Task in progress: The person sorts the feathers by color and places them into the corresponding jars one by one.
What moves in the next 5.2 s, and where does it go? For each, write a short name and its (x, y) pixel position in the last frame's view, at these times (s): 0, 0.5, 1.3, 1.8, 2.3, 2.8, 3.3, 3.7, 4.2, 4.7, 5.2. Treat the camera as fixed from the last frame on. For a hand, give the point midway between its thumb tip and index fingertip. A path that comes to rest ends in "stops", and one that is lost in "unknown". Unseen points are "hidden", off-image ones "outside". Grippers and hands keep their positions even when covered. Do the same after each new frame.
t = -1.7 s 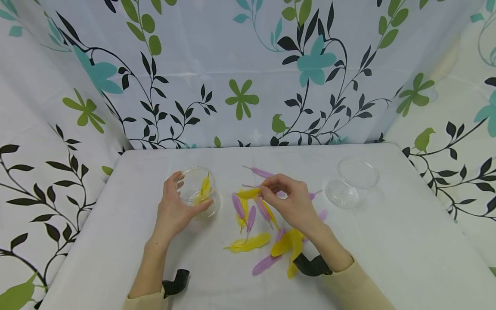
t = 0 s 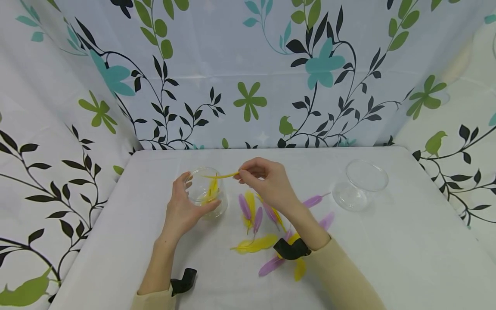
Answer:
small yellow feather: (222, 177) (211, 179) (211, 187) stops
right hand: (236, 173) (227, 175) (215, 185) (215, 191) (221, 194) (227, 198) (235, 204) (238, 211) (241, 225) (245, 239) (248, 235)

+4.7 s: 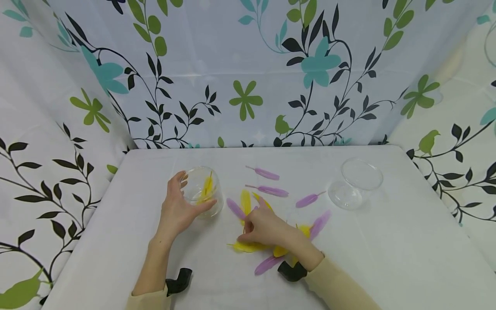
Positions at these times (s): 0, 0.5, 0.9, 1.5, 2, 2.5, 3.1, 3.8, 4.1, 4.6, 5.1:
small yellow feather: (246, 203) (247, 203) (247, 202) (242, 203) (240, 205) (239, 199) (238, 189) (234, 180) (230, 180) (228, 176) (222, 175)
small purple feather: (236, 208) (236, 209) (235, 210) (236, 201) stops
right hand: (241, 239) (244, 234) (244, 231) (245, 221) (245, 216) (244, 209) (246, 200) (245, 193) (242, 192) (239, 187) (235, 185)

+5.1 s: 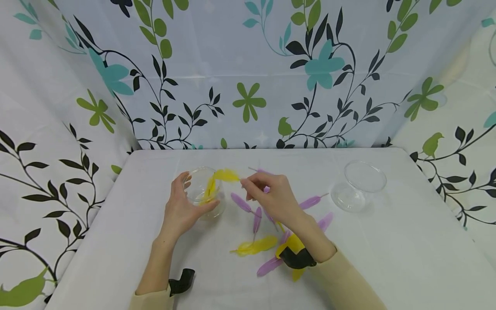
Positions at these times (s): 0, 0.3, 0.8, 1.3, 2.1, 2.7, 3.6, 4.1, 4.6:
small yellow feather: (226, 176) (218, 181) (213, 181) (212, 185) (210, 191) (206, 195) stops
right hand: (239, 187) (235, 188) (229, 187) (225, 188) (216, 194) (213, 200) (258, 205) (269, 208) (276, 221)

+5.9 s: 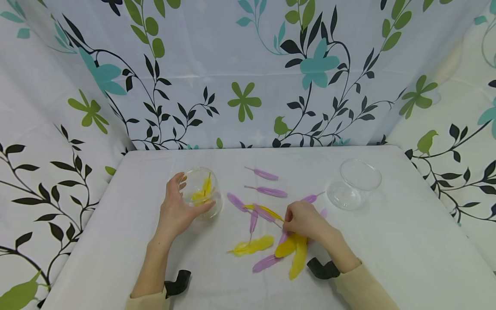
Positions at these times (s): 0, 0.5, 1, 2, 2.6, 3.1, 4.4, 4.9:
narrow curved yellow feather: (264, 210) (262, 206) (262, 199) (253, 185) (233, 175) (221, 181) (200, 183) (200, 194)
right hand: (281, 224) (279, 222) (277, 220) (272, 205) (254, 196) (242, 196) (219, 191) (208, 194)

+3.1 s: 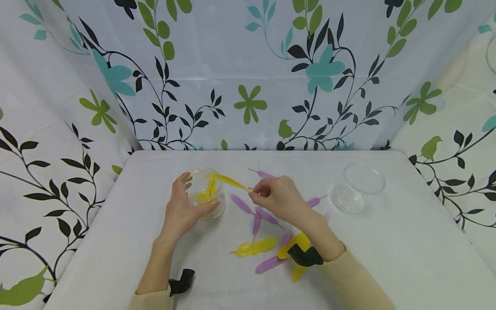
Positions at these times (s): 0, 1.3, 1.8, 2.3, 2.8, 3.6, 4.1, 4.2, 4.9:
narrow curved yellow feather: (228, 181) (207, 183) (206, 193) stops
right hand: (248, 197) (225, 191) (214, 194) (213, 201) (232, 207) (270, 214) (289, 221) (292, 223) (301, 234)

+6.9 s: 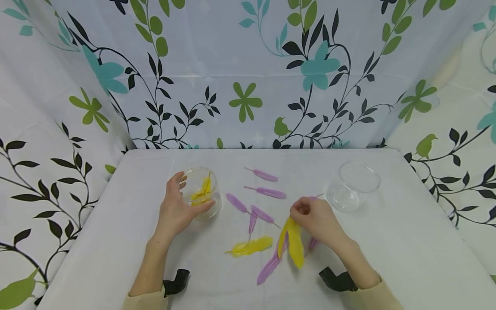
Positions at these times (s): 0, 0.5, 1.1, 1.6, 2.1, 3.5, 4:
broad yellow feather: (283, 239) (273, 224) (278, 219) (273, 229) stops
long yellow feather: (295, 243) (289, 230) (273, 224) (243, 211) (219, 180) (200, 190) (201, 189)
right hand: (287, 212) (277, 200) (261, 191) (242, 181) (236, 165) (211, 189) (243, 192)

